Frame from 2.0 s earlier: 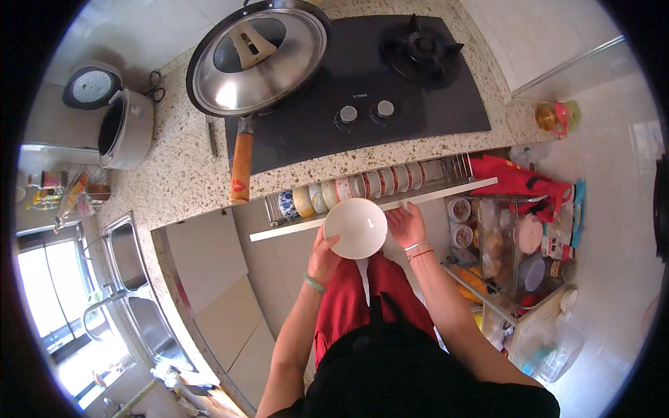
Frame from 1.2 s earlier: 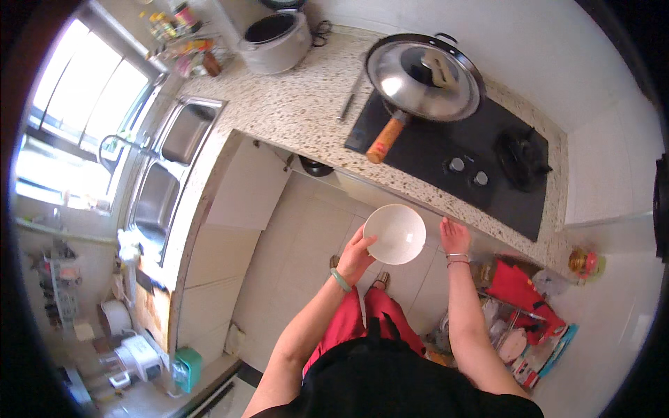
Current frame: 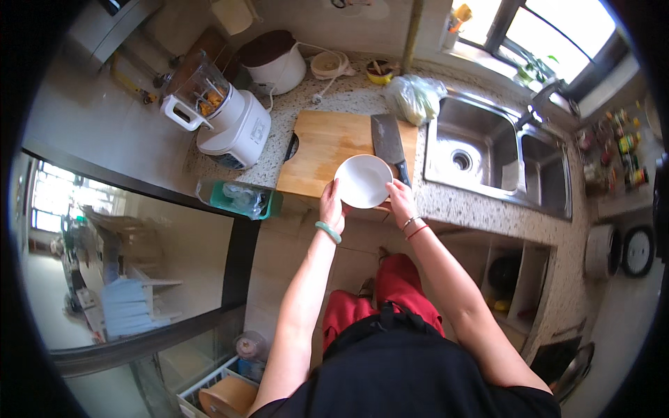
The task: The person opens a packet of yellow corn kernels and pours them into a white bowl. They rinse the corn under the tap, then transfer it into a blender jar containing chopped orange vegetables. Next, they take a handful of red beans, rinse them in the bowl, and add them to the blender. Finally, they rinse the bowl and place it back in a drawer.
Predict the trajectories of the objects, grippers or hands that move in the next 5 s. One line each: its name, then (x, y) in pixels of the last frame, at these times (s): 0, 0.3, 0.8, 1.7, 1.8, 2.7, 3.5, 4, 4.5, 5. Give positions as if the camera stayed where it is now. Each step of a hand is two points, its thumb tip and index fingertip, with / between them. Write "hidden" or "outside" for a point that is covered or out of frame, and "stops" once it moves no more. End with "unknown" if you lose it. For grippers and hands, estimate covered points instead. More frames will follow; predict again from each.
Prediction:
white ceramic bowl: (364, 181) (351, 168) (351, 167) (342, 160) stops
left hand: (335, 182)/(342, 179) (324, 169)/(330, 167) (323, 166)/(329, 168) (136, 304)/(132, 284) (131, 313)/(127, 295) (103, 335)/(100, 332) (105, 386)/(106, 389) (118, 407)/(121, 412) (122, 412)/(127, 417) (122, 413)/outside
right hand: (385, 185)/(378, 183) (372, 168)/(366, 161) (371, 163)/(368, 159) (142, 236)/(138, 248) (132, 248)/(129, 260) (91, 295)/(93, 307) (97, 367)/(103, 378) (112, 410)/outside outside outside

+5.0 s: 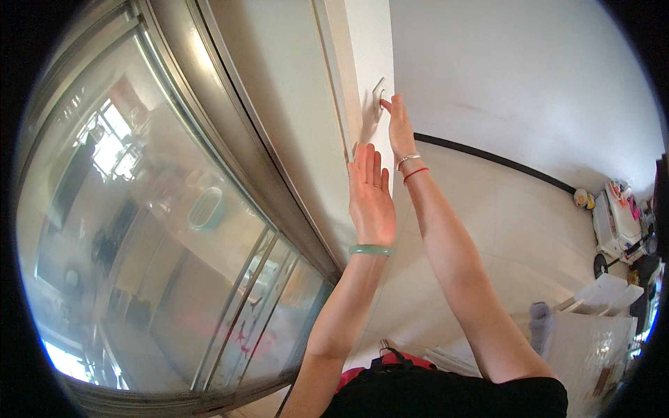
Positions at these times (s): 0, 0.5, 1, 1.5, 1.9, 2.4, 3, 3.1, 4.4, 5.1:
left hand: (349, 164)/(362, 146) (343, 177)/(357, 157) (274, 293)/(292, 257) outside outside outside (115, 376)/(112, 364) (113, 370)/(111, 358) (191, 193)/(203, 188) (214, 169)/(226, 168)
right hand: (397, 95)/(393, 95) (377, 100)/(385, 93) (399, 251)/(358, 237) (267, 409)/(234, 404) outside (147, 392)/(141, 396) (121, 343)/(116, 344) (120, 339)/(115, 339) (213, 178)/(222, 174) (237, 162)/(240, 161)

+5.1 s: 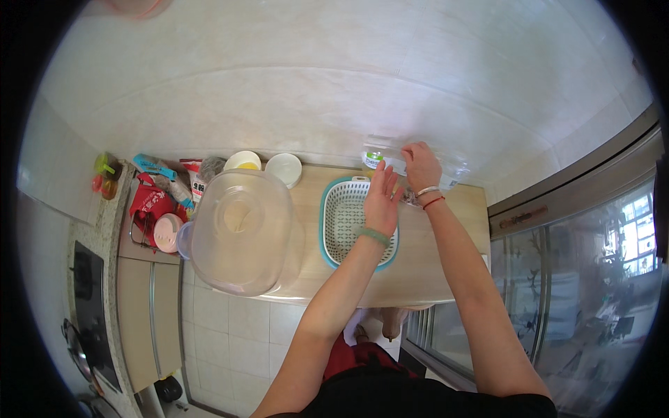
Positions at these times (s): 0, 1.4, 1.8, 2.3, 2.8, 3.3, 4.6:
clear packet of yellow corn kernels: (385, 161) (267, 416) outside outside outside stops
left hand: (379, 171)/(381, 162) outside/(269, 412) outside outside outside stops
right hand: (404, 152)/(406, 150) outside/(280, 415) outside outside outside outside outside

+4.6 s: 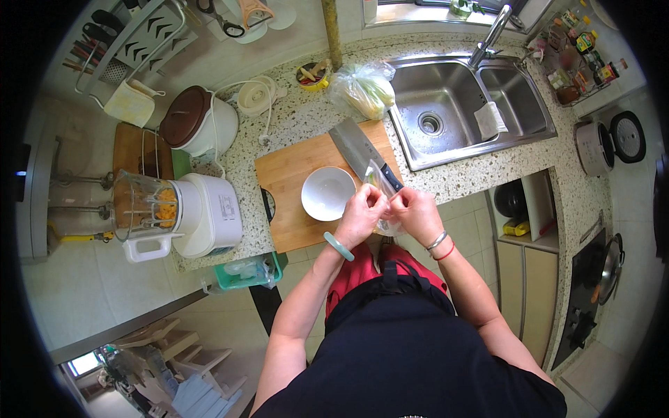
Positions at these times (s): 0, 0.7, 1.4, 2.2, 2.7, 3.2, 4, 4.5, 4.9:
clear packet of yellow corn kernels: (379, 192) (380, 194) (377, 187) (374, 204) (372, 204) (369, 204) (366, 201) (363, 201) (360, 198)
left hand: (385, 197)/(381, 201) (383, 222)/(385, 211) (388, 174)/(371, 176) (358, 165)/(353, 177) (353, 166)/(346, 181) (349, 163)/(345, 178) (346, 160)/(342, 176) (342, 161)/(339, 176) (335, 159)/(334, 176)
right hand: (389, 199)/(395, 206) (395, 189)/(397, 197) (399, 218)/(396, 168) (393, 196)/(385, 187) (384, 191)/(380, 188) (377, 189)/(376, 186) (373, 184)/(372, 182) (368, 183)/(368, 183) (363, 180)/(364, 180)

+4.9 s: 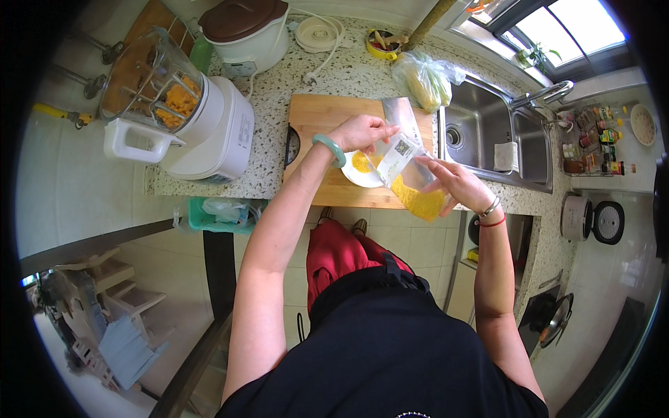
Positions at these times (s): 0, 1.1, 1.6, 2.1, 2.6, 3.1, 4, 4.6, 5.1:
clear packet of yellow corn kernels: (410, 176) (407, 176) (416, 173) (408, 168) (409, 188) (422, 194) (430, 185) (449, 208) (476, 327)
left hand: (399, 129)/(385, 144) (397, 130)/(382, 145) (405, 129)/(394, 142) (393, 123)/(386, 135) (412, 149)/(401, 151) (453, 188)/(444, 178) (424, 174)/(432, 161) (455, 200)/(453, 194) (483, 314)/(495, 311)
right hand: (431, 160)/(418, 160) (429, 163)/(417, 163) (440, 162)/(428, 160) (430, 152)/(420, 154) (435, 191)/(422, 177) (422, 204)/(422, 184) (440, 187)/(452, 180) (461, 214)/(465, 218) (477, 337)/(476, 339)

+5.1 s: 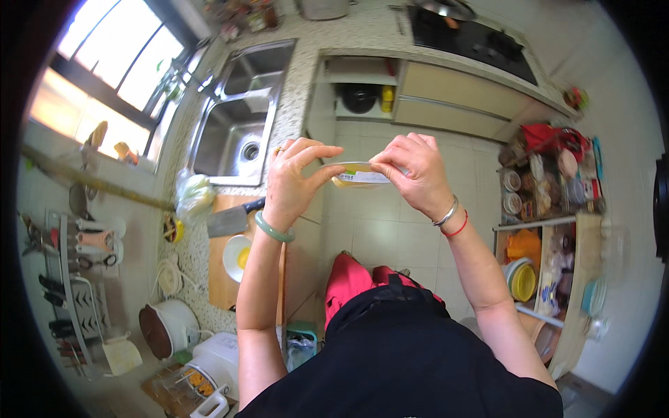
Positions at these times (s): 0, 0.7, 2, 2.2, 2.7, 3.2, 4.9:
clear packet of yellow corn kernels: (359, 175) (572, 251) (608, 317) (614, 324) (611, 313) (607, 304) hidden
left hand: (340, 170)/(336, 153) (575, 241)/(577, 234) (621, 308)/(620, 308) (625, 316)/(625, 315) (619, 303)/(620, 303) (613, 293)/(614, 293) (489, 197)/(498, 161)
right hand: (377, 167)/(380, 167) (582, 249)/(583, 251) (611, 333)/(609, 336) (615, 338)/(614, 340) (612, 324)/(611, 324) (609, 314)/(608, 314) (565, 171)/(544, 151)

